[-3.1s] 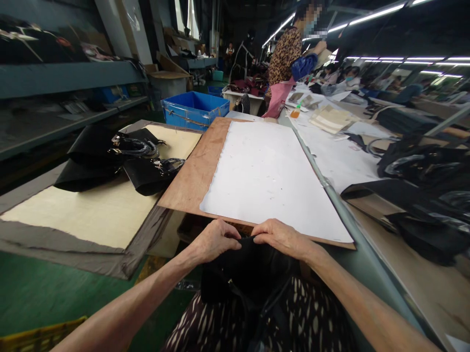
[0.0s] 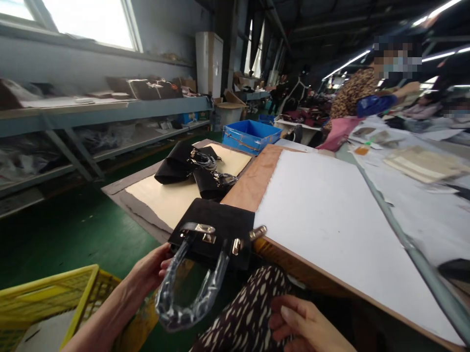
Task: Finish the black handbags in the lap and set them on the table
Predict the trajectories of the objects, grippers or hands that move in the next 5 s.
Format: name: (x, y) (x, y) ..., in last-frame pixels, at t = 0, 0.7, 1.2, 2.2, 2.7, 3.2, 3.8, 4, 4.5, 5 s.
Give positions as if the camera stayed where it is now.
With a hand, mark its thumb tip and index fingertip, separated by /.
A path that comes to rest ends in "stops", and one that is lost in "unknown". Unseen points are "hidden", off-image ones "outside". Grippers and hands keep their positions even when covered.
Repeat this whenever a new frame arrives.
black handbag with plastic-wrapped handles: hidden (263, 256) (294, 277) (290, 304) (287, 298) (286, 294) (283, 290) (287, 287) (285, 284) (286, 287)
right hand: (281, 301)/(270, 306) (268, 291)/(268, 272) (359, 327)/(347, 320) (339, 342)/(329, 323) (340, 305)/(331, 296) (336, 297)/(328, 291) (319, 278)/(309, 278) (317, 275)/(312, 280) (316, 277)/(312, 282) (316, 279)/(309, 278)

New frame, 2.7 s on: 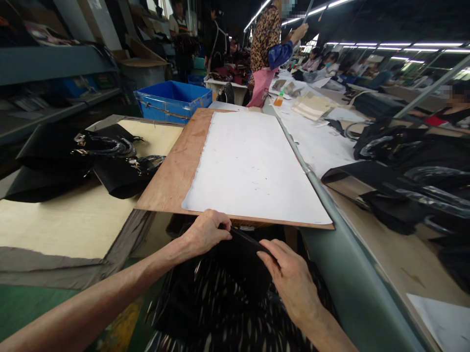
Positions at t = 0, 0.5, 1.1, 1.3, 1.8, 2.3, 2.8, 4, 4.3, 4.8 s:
black handbag with plastic-wrapped handles: (220, 272) (220, 268) (217, 266) (220, 260) (219, 257) (221, 259) (224, 258) (206, 267) (209, 266) (210, 266)
left hand: (230, 235)/(227, 237) (227, 230)/(228, 233) (229, 232)/(230, 229) (217, 249)/(221, 209) (206, 222)/(218, 221) (220, 225)/(227, 226) (221, 219)/(224, 225) (199, 238)/(214, 229) (205, 240)/(219, 234) (208, 235)/(219, 234)
right hand: (263, 251)/(257, 245) (261, 245)/(256, 241) (248, 234)/(240, 238) (247, 232)/(243, 238) (246, 234)/(244, 239) (248, 234)/(243, 235) (243, 232)/(243, 238) (239, 231)/(244, 242) (239, 233)/(233, 228) (234, 226)/(231, 229)

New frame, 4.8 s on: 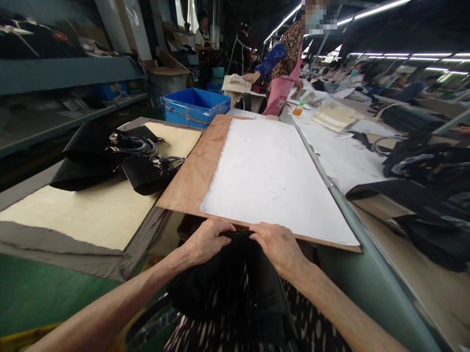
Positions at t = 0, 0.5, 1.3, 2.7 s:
black handbag with plastic-wrapped handles: (228, 274) (226, 272) (212, 274) (203, 279)
left hand: (227, 241)/(238, 241) (230, 239)/(235, 242) (196, 289)/(200, 251) (194, 278)/(195, 272)
right hand: (253, 235)/(249, 238) (249, 234)/(249, 240) (235, 233)/(231, 239) (210, 236)/(219, 246)

